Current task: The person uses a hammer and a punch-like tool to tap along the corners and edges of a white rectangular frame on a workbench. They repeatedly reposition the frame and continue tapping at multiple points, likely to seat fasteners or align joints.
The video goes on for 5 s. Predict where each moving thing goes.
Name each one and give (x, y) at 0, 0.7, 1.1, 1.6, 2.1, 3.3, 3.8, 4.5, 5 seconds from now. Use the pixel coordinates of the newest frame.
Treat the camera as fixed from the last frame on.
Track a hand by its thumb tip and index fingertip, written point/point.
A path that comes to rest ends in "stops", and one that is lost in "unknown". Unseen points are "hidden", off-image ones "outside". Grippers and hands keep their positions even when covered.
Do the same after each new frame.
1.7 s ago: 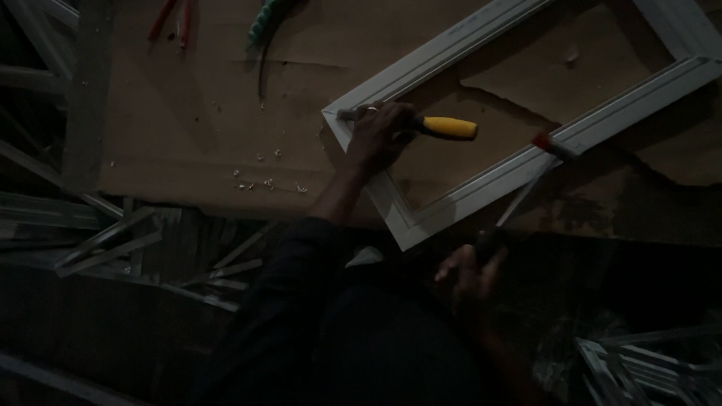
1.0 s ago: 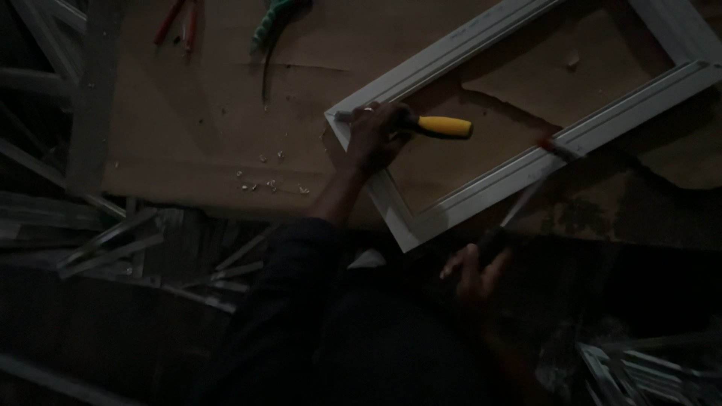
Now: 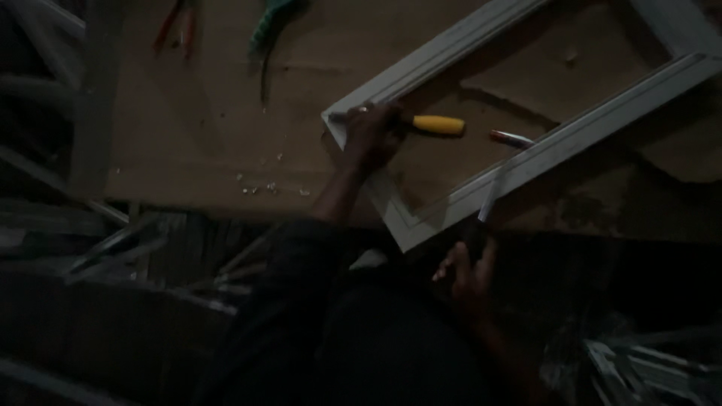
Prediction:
yellow-handled chisel: (405, 122) (402, 124) (400, 123) (400, 123) (396, 121) (259, 108) (281, 101) (375, 187) (538, 274)
small red-tipped hammer: (487, 206) (493, 213) (509, 214) (491, 205) (488, 208) (472, 216) (495, 213) (538, 200) (516, 223)
left hand: (402, 131)/(404, 114) (395, 125)/(400, 116) (392, 126)/(399, 116) (394, 125)/(398, 111) (393, 124)/(396, 114) (314, 148)/(308, 136) (344, 161)/(334, 157) (383, 221)/(381, 207) (456, 275)/(478, 261)
right hand: (453, 243)/(462, 228) (452, 253)/(471, 231) (456, 252)/(474, 236) (456, 250)/(471, 233) (451, 247)/(475, 227) (463, 250)/(458, 258) (455, 247)/(445, 260) (495, 254)/(506, 260) (503, 298)/(508, 273)

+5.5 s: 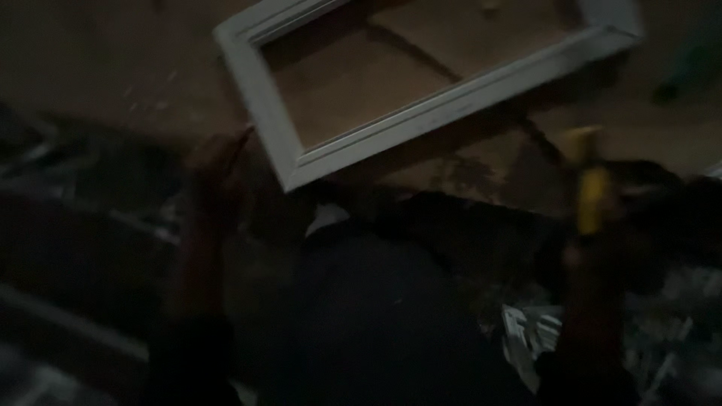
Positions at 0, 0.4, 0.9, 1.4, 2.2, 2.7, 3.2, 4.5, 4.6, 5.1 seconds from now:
white rectangular window frame: (426, 47) (426, 47) (426, 47) (426, 47) (432, 37) (445, 46) (268, 28) (393, 70) (371, 63) (371, 63)
yellow-handled chisel: (590, 180) (626, 152) (684, 106) stops
small red-tipped hammer: (587, 152) (600, 136) (617, 115) (503, 162) (481, 146) (548, 106) (568, 103) (541, 150) (499, 147) (474, 103)
left hand: (255, 150)/(255, 129) (297, 191)/(295, 174) (274, 146)/(285, 113) (293, 75)/(258, 35) (309, 121)/(330, 108) (328, 129)/(344, 122) (350, 138)/(332, 113) (430, 157)/(429, 114) (390, 160)/(383, 126) (316, 187)/(320, 164)
right hand: (577, 195)/(617, 195) (633, 165)/(667, 169) (568, 164)/(588, 170) (470, 197)/(484, 203) (457, 195)/(467, 192) (483, 164)/(500, 154) (489, 156)/(505, 147) (500, 205)/(501, 192) (477, 204)/(479, 199) (478, 184)/(492, 169)

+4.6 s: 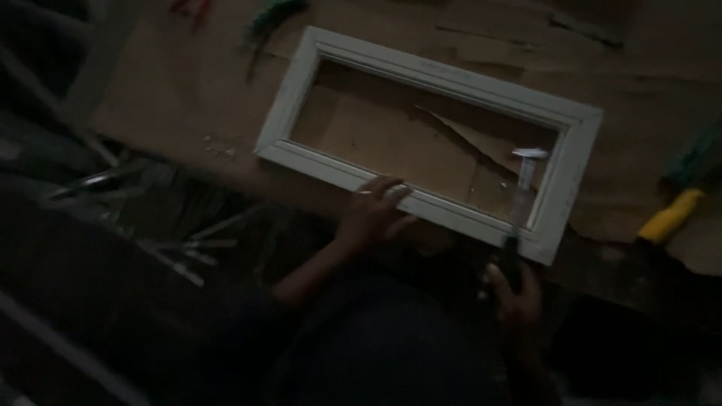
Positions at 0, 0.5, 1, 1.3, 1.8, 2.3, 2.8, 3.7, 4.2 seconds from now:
yellow-handled chisel: (689, 197) (689, 197) (689, 197) (689, 197) (689, 197) (689, 197) (689, 197) (568, 179) (519, 187)
small red-tipped hammer: (517, 220) (494, 179) (518, 211) (503, 215) (493, 211) (484, 210) (649, 297) (580, 347) (595, 246)
left hand: (415, 220)/(412, 189) (345, 236)/(350, 216) (364, 245)/(372, 229) (397, 264)/(405, 248) (381, 275)/(387, 259) (395, 278)/(401, 264) (525, 230)/(556, 223) (517, 171)/(530, 147) (477, 198)/(476, 170)
right hand: (494, 272)/(496, 268) (497, 251)/(510, 239) (532, 269)/(550, 259) (520, 273)/(541, 260) (595, 237)/(599, 240) (491, 267)/(512, 249) (547, 330)/(558, 313) (512, 360)/(517, 356) (524, 268)/(534, 270)

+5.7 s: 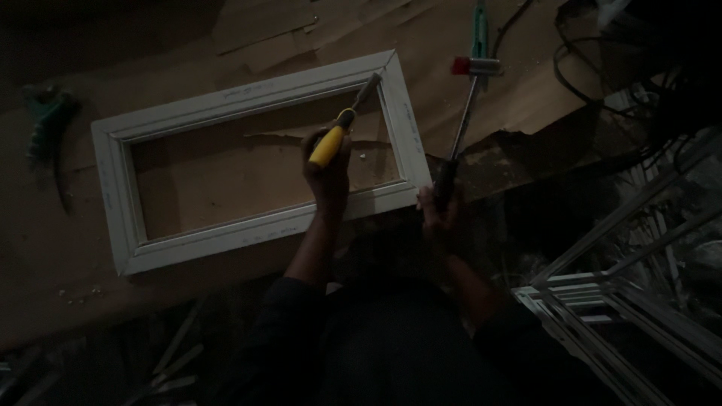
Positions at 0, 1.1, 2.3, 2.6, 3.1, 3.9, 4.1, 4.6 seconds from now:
yellow-handled chisel: (344, 122) (352, 120) (351, 120) (355, 119) (357, 118) (359, 116) stops
small red-tipped hammer: (453, 153) (399, 215) (376, 240) (378, 238) (401, 197) (395, 237) (399, 201) (438, 201)
left hand: (347, 142)/(328, 131) (363, 136)/(347, 121) (346, 139)/(344, 120) (363, 134)/(348, 120) (365, 134)/(351, 120) (369, 133)/(355, 119) (372, 129)/(354, 115) (367, 145)/(360, 110)
right hand: (424, 190)/(428, 194) (436, 226)/(419, 210) (440, 227)/(398, 230) (441, 225)/(398, 233) (456, 221)/(411, 219) (456, 220)/(413, 234) (468, 209)/(423, 206) (502, 207)/(459, 203)

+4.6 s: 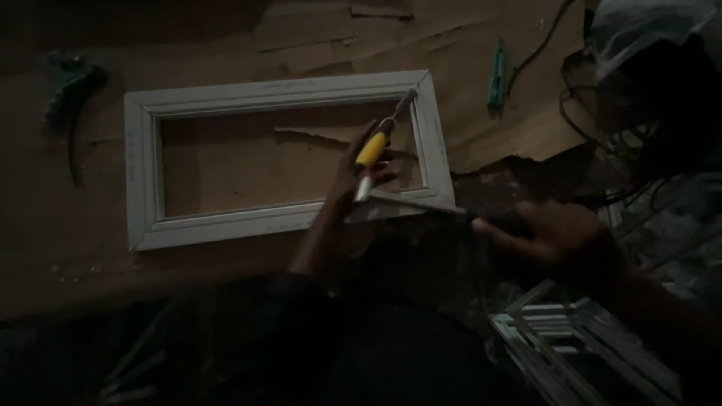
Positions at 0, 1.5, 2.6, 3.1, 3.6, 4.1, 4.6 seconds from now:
yellow-handled chisel: (386, 127) (387, 144) (389, 144) (388, 142) (391, 136) (387, 141) (389, 144)
small red-tipped hammer: (453, 212) (439, 251) (430, 256) (427, 227) (424, 235) (427, 251) (424, 262)
left hand: (380, 157)/(376, 123) (374, 153)/(384, 137) (375, 153)/(385, 138) (376, 149)/(387, 136) (380, 140)/(391, 127) (376, 149)/(384, 129) (381, 150)/(388, 130)
right hand: (508, 225)/(472, 216) (494, 262)/(450, 252) (486, 267)/(439, 260) (468, 265)/(430, 256) (465, 265)/(436, 251) (479, 260)/(439, 259) (481, 278)/(442, 272)

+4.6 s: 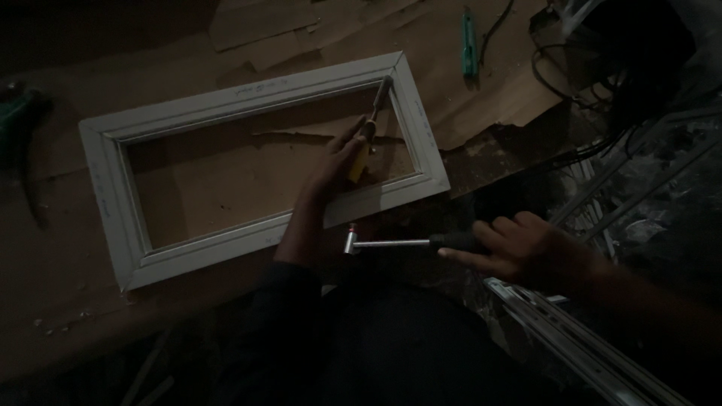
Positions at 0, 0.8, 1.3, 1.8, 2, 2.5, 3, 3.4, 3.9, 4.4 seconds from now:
small red-tipped hammer: (426, 242) (430, 233) (433, 233) (437, 233) (443, 233) (439, 228) (427, 238) (430, 203) (423, 206) (424, 226)
left hand: (362, 138)/(365, 116) (366, 133)/(368, 113) (366, 136)/(369, 117) (378, 128)/(378, 115) (374, 130)/(376, 116) (368, 129)/(373, 117) (371, 125)/(375, 113) (365, 126)/(370, 116) (363, 124)/(371, 115) (364, 120)/(371, 111)
right hand: (484, 248)/(446, 249) (488, 241)/(449, 241) (490, 238)/(452, 237) (495, 245)/(459, 240) (497, 249)/(460, 238) (492, 241)/(456, 234) (486, 230)/(447, 233) (479, 229)/(445, 222) (470, 235)/(439, 220) (474, 223)/(439, 221)

